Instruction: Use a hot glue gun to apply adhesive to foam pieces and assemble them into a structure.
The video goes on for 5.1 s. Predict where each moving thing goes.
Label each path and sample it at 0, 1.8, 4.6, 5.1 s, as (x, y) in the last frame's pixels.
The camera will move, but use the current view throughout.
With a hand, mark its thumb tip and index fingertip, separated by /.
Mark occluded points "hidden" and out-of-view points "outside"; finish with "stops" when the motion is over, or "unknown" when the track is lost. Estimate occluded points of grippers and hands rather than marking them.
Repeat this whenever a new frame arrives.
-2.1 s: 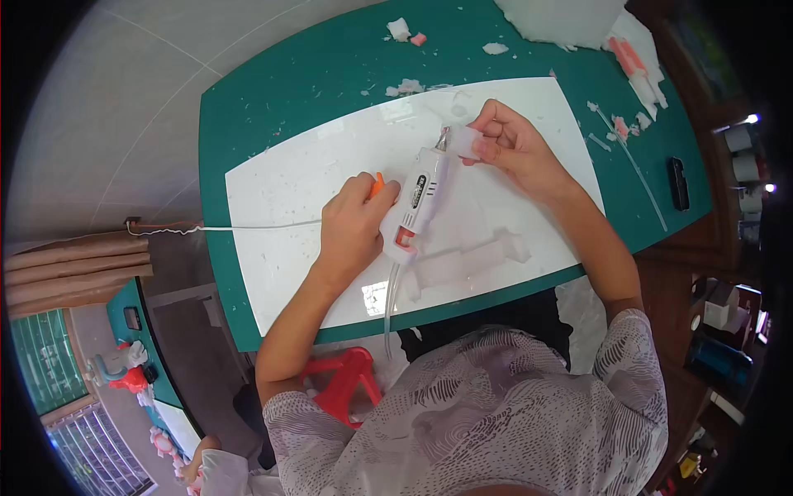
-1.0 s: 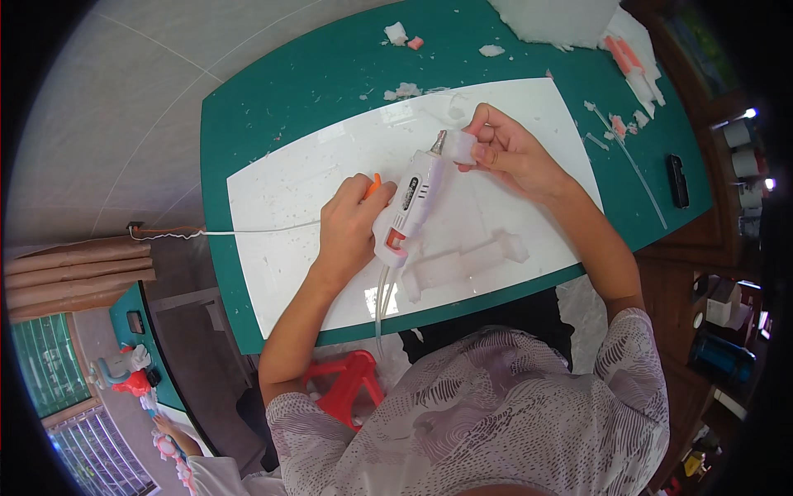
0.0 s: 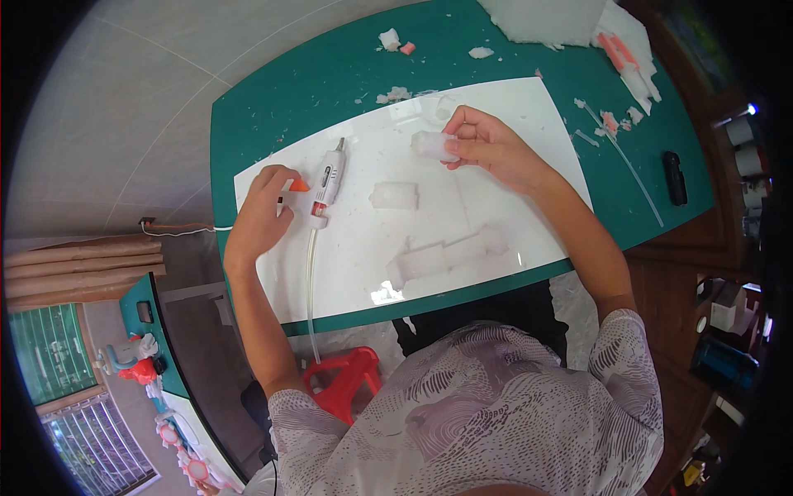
short white foam roll: (435, 146) (430, 172) stops
left hand: (285, 206)/(298, 178) (404, 200)/(401, 169) (407, 201)/(409, 172) (408, 201)/(409, 171)
right hand: (448, 141)/(449, 136) (437, 170)/(435, 162) (437, 180)/(433, 170) (437, 179)/(432, 169)

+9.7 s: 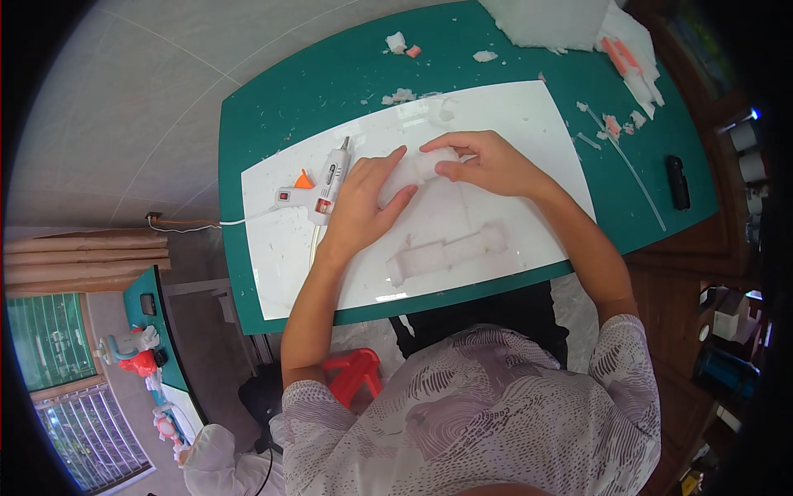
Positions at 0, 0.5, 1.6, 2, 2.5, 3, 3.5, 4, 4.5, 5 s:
short white foam roll: (435, 162) (435, 163) (435, 166) (435, 166) (437, 160) (443, 149) (462, 175) (494, 187) (505, 195) (505, 173)
short white foam roll: (399, 177) (396, 179) (388, 180) (390, 178) (390, 175) (401, 160) (411, 178) (449, 188) (477, 201) (474, 169)
left hand: (412, 193)/(406, 154) (414, 196)/(402, 154) (404, 190)/(398, 166) (398, 185)/(397, 165) (364, 159)/(378, 154) (382, 167)/(383, 158) (413, 198)/(409, 158) (294, 181)/(297, 148) (279, 213)/(285, 180) (299, 202)/(306, 168)
right hand: (440, 170)/(429, 157) (440, 166)/(429, 158) (437, 173)/(436, 162) (438, 169)/(436, 166) (440, 164)/(436, 161) (444, 170)/(427, 135) (446, 200)/(436, 154) (483, 209)/(476, 174) (512, 218)/(495, 183) (503, 195)/(496, 158)

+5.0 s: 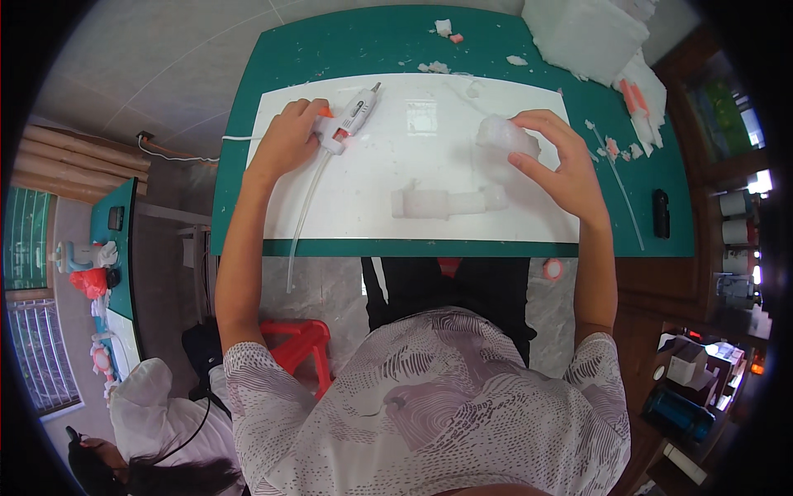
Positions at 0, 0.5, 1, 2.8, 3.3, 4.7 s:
white hot glue gun: (349, 120) (355, 97) (402, 130) (414, 149) (414, 148) hidden
short white foam roll: (520, 141) (518, 114) (509, 110) (499, 123) hidden (500, 125)
short white foam roll: (494, 131) (486, 99) (478, 92) (472, 109) hidden (473, 110)
left hand: (310, 135)/(328, 105) (321, 120)/(337, 90) (375, 129)/(397, 104) (380, 145)/(407, 121) (379, 144)/(407, 122) unknown
right hand: (515, 159)/(515, 128) (505, 125)/(510, 97) (493, 113)/(497, 89) (487, 130)/(489, 105) unknown

